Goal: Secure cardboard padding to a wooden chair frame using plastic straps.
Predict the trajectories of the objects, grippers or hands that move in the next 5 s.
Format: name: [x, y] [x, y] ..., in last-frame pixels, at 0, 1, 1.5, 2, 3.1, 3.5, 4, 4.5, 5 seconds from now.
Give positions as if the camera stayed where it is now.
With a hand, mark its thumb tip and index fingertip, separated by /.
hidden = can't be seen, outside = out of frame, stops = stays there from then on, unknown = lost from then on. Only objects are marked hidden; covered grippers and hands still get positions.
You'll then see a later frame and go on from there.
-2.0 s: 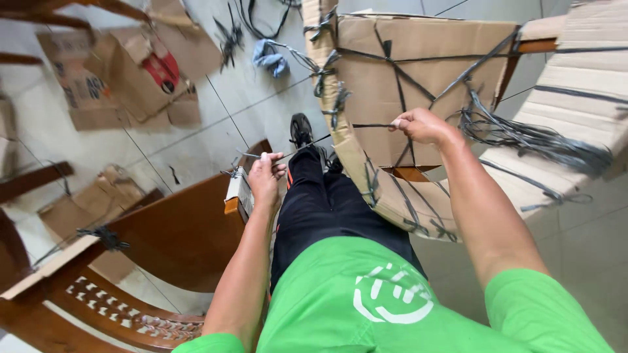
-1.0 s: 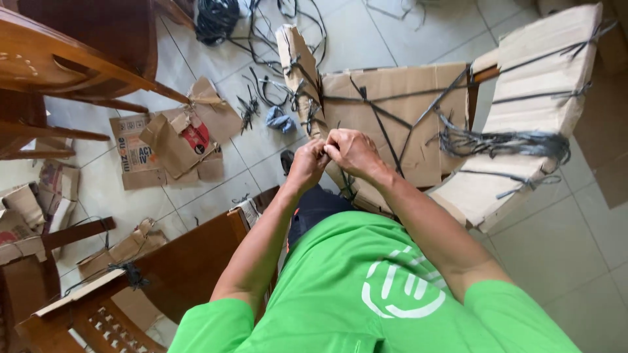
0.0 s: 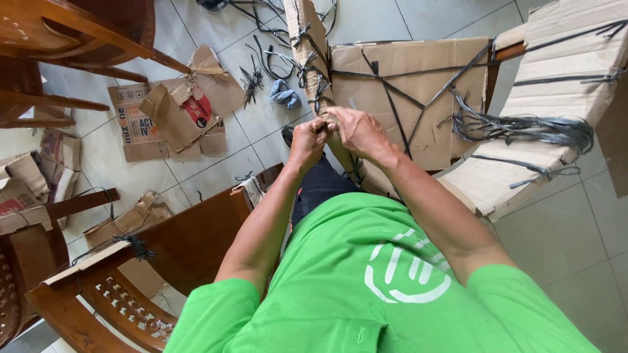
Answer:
black plastic strap: [327, 125] [324, 126] [327, 126] [321, 135] [333, 128] [347, 122] [334, 125] [334, 122] [330, 115]
left hand: [334, 125]/[334, 128] [324, 125]/[324, 131] [329, 120]/[326, 128] [315, 118]/[319, 127] [326, 137]/[323, 145] [336, 121]/[341, 126] [338, 128]/[340, 127] [335, 124]/[334, 122] [337, 129]/[321, 111]
right hand: [342, 119]/[327, 109] [331, 126]/[333, 131] [336, 132]/[332, 122] [329, 137]/[330, 140] [352, 121]/[353, 123] [379, 115]/[381, 118] [343, 105]/[336, 117] [340, 118]/[342, 125] [339, 123]/[337, 118]

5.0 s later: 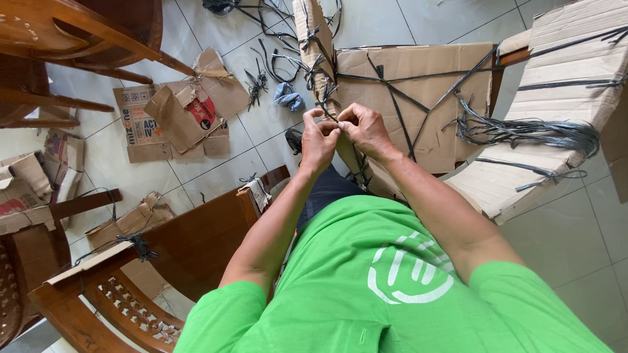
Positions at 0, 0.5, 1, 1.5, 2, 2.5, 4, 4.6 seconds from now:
black plastic strap: [332, 118] [330, 122] [333, 122] [334, 126] [337, 127] [341, 131] [353, 122] [353, 122]
left hand: [338, 131]/[322, 113] [335, 132]/[326, 113] [335, 134]/[331, 117] [335, 134]/[333, 122] [339, 130]/[332, 133] [334, 145]/[327, 146] [294, 180]/[294, 182] [300, 174]/[299, 175]
right hand: [340, 125]/[339, 120] [344, 126]/[338, 126] [341, 130]/[341, 131] [343, 133]/[344, 135] [341, 130]/[341, 131] [342, 123]/[347, 127] [587, 106]/[580, 108] [559, 119]/[562, 120]

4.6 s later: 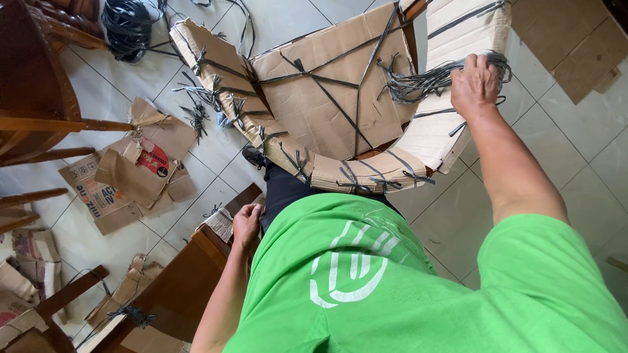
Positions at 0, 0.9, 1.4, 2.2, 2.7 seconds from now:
black plastic strap: hidden [443, 27] [274, 161] [289, 140] [297, 157]
left hand: [258, 206]/[259, 208] [284, 173]/[295, 181] [215, 126]/[241, 128] [287, 158]/[288, 149] [284, 168]/[291, 186]
right hand: [462, 79]/[465, 79] [480, 11]/[468, 1] [340, 151]/[337, 155] [281, 137]/[286, 151] [285, 178]/[294, 187]

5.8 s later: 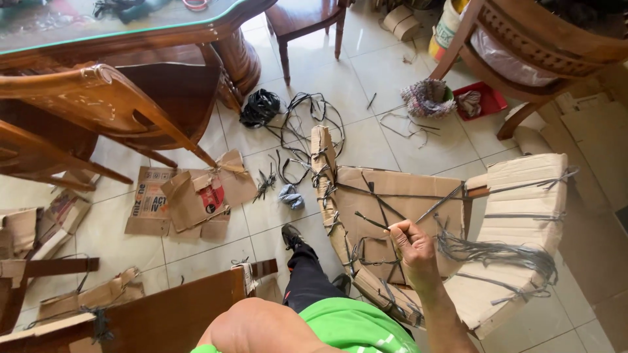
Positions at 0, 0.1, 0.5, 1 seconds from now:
black plastic strap: [385, 245] [381, 259] [406, 245] [403, 245]
right hand: [393, 229]/[387, 234] [396, 223]/[392, 232] [447, 209]/[444, 210] [426, 236]/[424, 239]

